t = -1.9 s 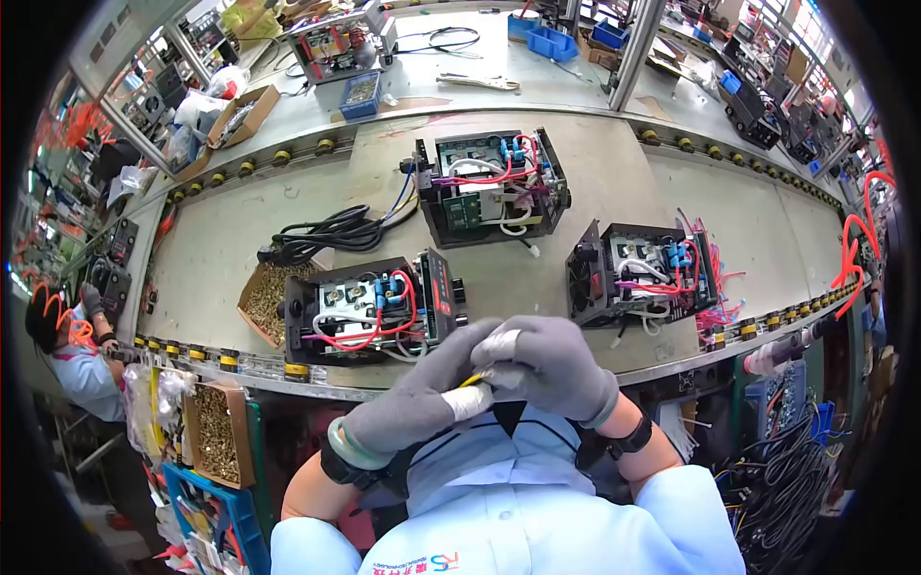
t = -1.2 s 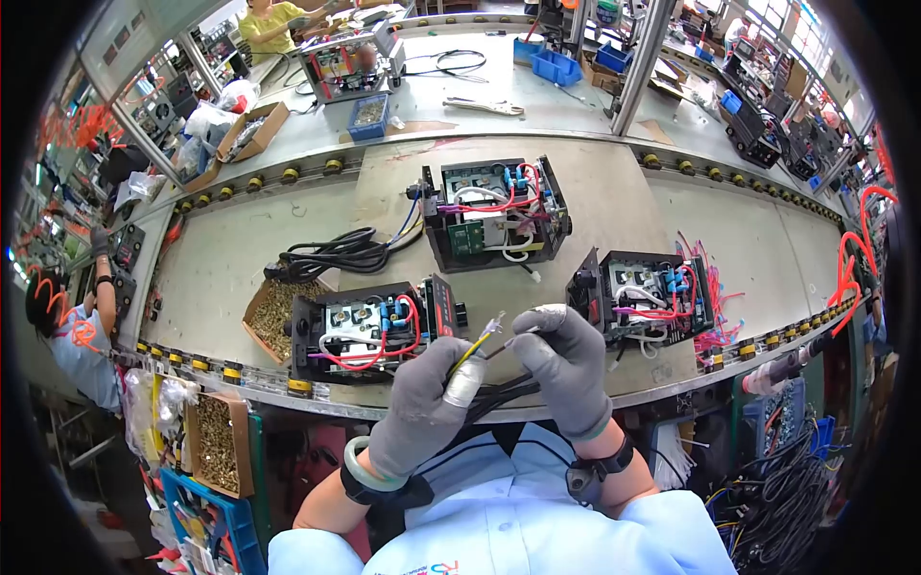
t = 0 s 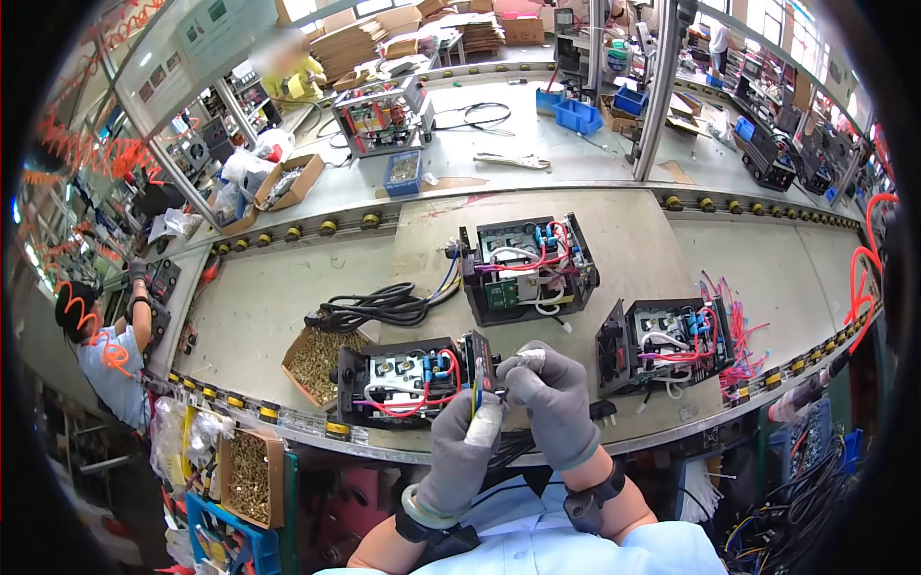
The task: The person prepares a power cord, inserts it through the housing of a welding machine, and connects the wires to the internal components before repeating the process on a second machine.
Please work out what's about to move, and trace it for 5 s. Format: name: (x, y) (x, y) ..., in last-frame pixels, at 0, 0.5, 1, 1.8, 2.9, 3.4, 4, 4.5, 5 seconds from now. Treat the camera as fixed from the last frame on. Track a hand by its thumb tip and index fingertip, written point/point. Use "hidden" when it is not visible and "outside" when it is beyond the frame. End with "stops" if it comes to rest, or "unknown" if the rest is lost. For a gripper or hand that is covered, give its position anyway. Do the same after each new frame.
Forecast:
black power cord with plug: (509, 444) (510, 444) (503, 447) (490, 456) (570, 417) (550, 399) (533, 382) (595, 400) (596, 397)
left hand: (491, 404)/(500, 410) (482, 402)/(501, 404) (473, 411)/(495, 425) (462, 411)/(478, 394) (563, 385)/(581, 372) (673, 383)/(683, 363) (616, 399)/(616, 388) (593, 342)/(587, 344) (589, 339)/(584, 337)
right hand: (510, 371)/(498, 368) (504, 374)/(487, 377) (475, 407)/(455, 400) (469, 398)/(451, 399) (580, 396)/(569, 360) (695, 351)/(695, 314) (627, 390)/(607, 375) (661, 346)/(662, 327) (645, 337)/(642, 327)

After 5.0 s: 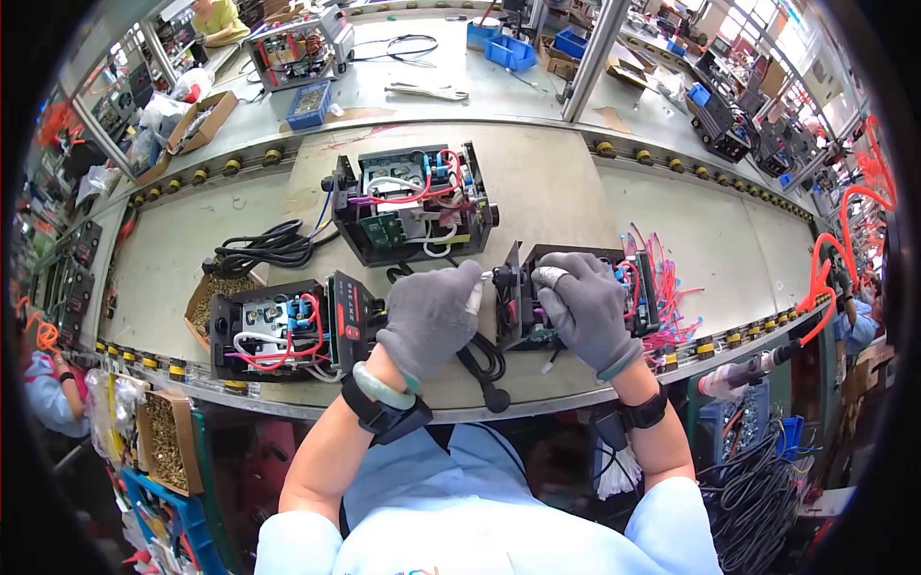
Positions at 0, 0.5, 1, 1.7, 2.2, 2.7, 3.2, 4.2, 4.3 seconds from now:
black power cord with plug: (484, 356) (480, 353) (478, 349) (478, 349) (477, 350) (472, 340) (479, 324) (484, 336) (482, 331)
left hand: (476, 287)/(469, 284) (478, 280)/(483, 267) (474, 277)/(476, 274) (482, 274)/(481, 272) (464, 286)/(465, 281) (465, 281)/(462, 273) (480, 264)/(483, 277) (469, 277)/(470, 269) (476, 277)/(479, 271)
right hand: (545, 290)/(543, 277) (545, 293)/(543, 277) (545, 292)/(541, 275) (539, 286)/(534, 278) (528, 290)/(528, 285) stops

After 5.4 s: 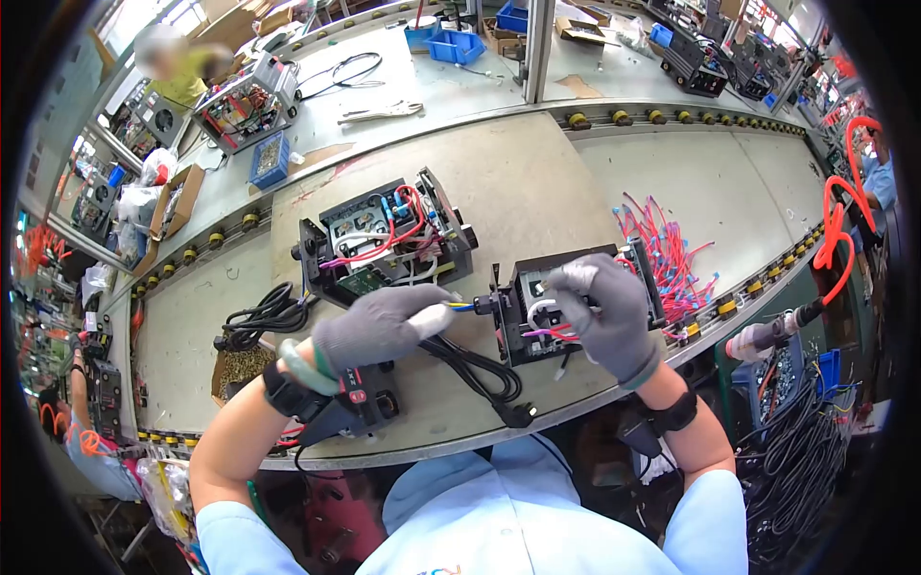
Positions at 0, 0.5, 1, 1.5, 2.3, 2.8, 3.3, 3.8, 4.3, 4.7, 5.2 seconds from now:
black power cord with plug: (475, 369) (474, 379) (467, 386) (473, 387) (476, 380) (472, 380) (477, 398) (481, 393) (480, 395) (493, 416) (438, 319)
left hand: (447, 310)/(446, 315) (458, 310)/(463, 300) (416, 320)/(420, 324) (444, 326)/(442, 320) (469, 314)/(475, 285) (499, 320)/(485, 310) (548, 279)/(548, 265) (548, 278)/(547, 277) (518, 254)/(506, 237) (538, 362)/(524, 368) (540, 376)/(526, 372)
right hand: (556, 301)/(556, 287) (520, 307)/(525, 292) (521, 297)/(520, 286) (562, 291)/(567, 283) (588, 264)/(583, 257) (597, 260)/(592, 250) (591, 281)/(605, 238) (558, 271)/(557, 262) (567, 272)/(564, 260) (531, 354)/(534, 343) (565, 341)/(568, 337)

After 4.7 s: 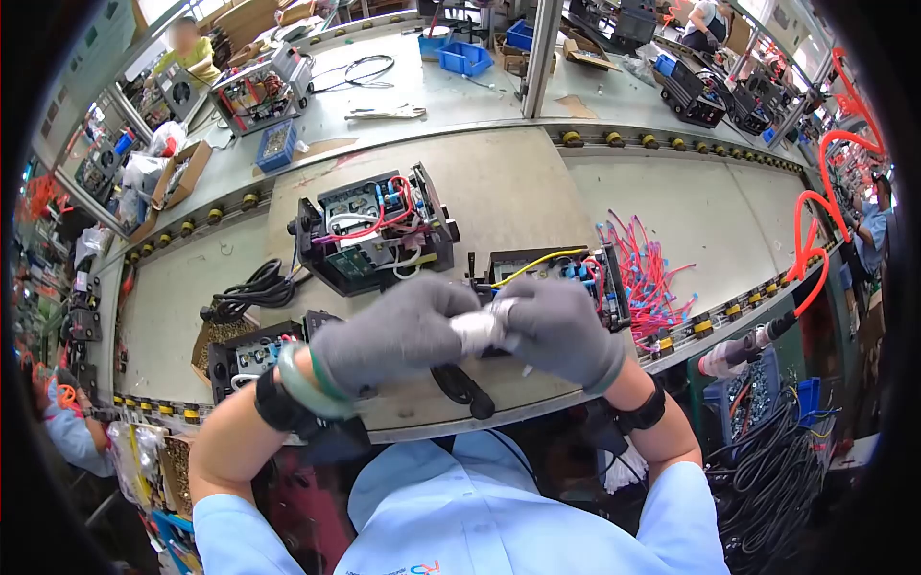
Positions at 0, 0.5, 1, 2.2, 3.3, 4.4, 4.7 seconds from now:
black power cord with plug: (455, 384) (406, 296) (414, 298) (412, 293) (404, 300) stops
left hand: (499, 332)/(488, 342) (504, 355)/(490, 350) (493, 320)/(470, 337) (484, 337)/(463, 319) (487, 335)/(461, 324) (502, 346)/(465, 320) (495, 346)/(462, 326)
right hand: (495, 331)/(499, 320) (531, 327)/(534, 323) (522, 313)/(533, 309) (531, 295)/(510, 280) (528, 309)/(530, 304) (529, 313)/(527, 308) (529, 314)/(522, 307)

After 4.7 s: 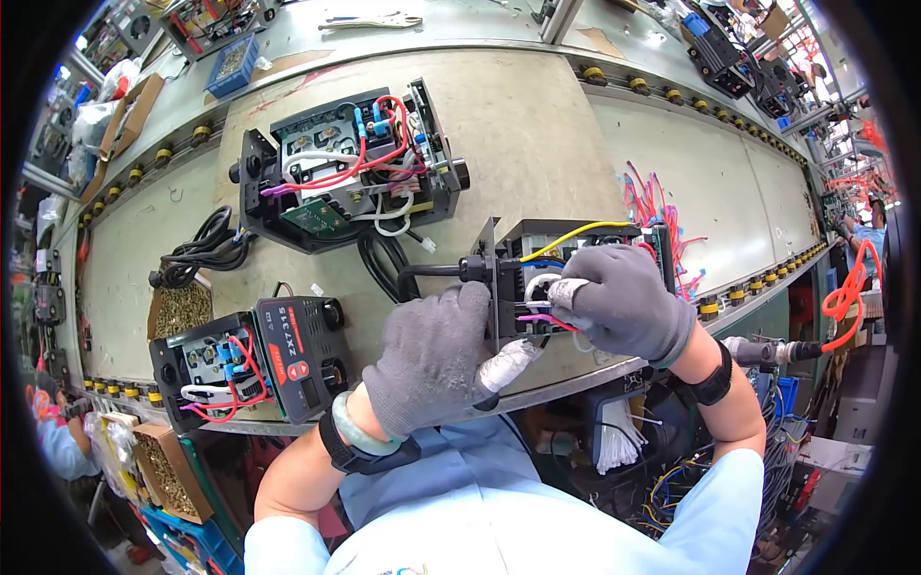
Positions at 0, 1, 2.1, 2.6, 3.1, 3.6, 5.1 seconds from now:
black power cord with plug: (386, 267) (387, 268) (391, 313) stops
black power cord with blue and yellow leads: (213, 249) (213, 249) (213, 249) (213, 249) (213, 249) (213, 249) (167, 306)
left hand: (520, 349)/(477, 321) (517, 340)/(481, 319) (471, 384)/(447, 357) (510, 362)/(486, 322) (515, 337)/(482, 317) (241, 555)/(219, 522) (116, 419)/(123, 407)
right hand: (567, 310)/(561, 302) (558, 307)/(557, 306) (279, 490)/(271, 476) (548, 339)/(569, 326) (560, 330)/(563, 330) (525, 396)/(522, 378) (78, 422)/(82, 409)

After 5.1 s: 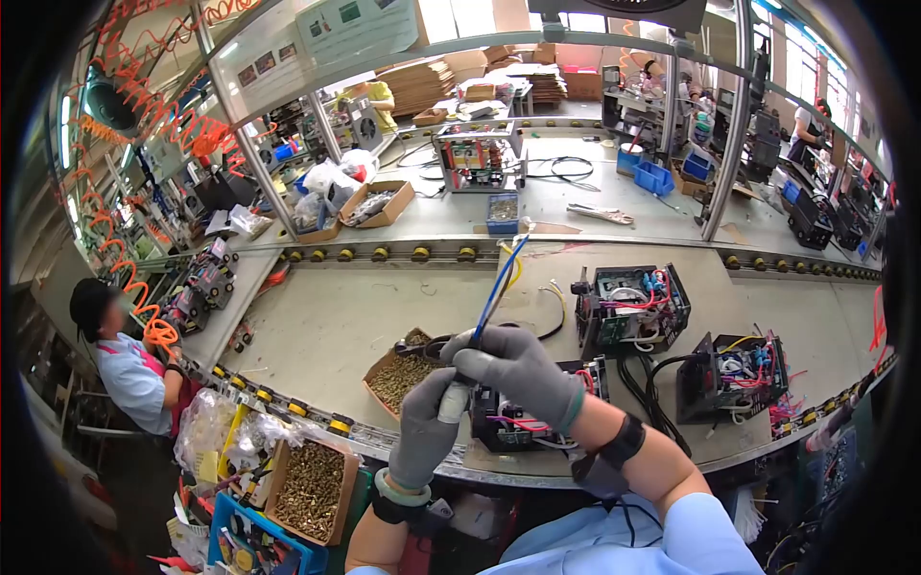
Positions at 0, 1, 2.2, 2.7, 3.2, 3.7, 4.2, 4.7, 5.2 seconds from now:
black power cord with blue and yellow leads: (468, 352) (466, 409) (476, 416) (475, 421) (475, 425) (489, 427) (486, 439) (488, 442) (481, 434)
left hand: (461, 385)/(470, 381) (505, 410)/(518, 411) (508, 408)/(522, 413) (513, 410)/(522, 420) (519, 413)/(524, 419) (536, 415)/(541, 420) (512, 415)/(524, 434) (514, 427)/(526, 429) (498, 425)/(509, 445)
right hand: (457, 356)/(444, 355) (558, 381)/(542, 379) (530, 403)/(509, 403) (533, 394)/(522, 395) (531, 390)/(521, 399) (550, 378)/(547, 393) (526, 394)/(507, 397) (519, 396)/(513, 401) (519, 385)/(495, 388)

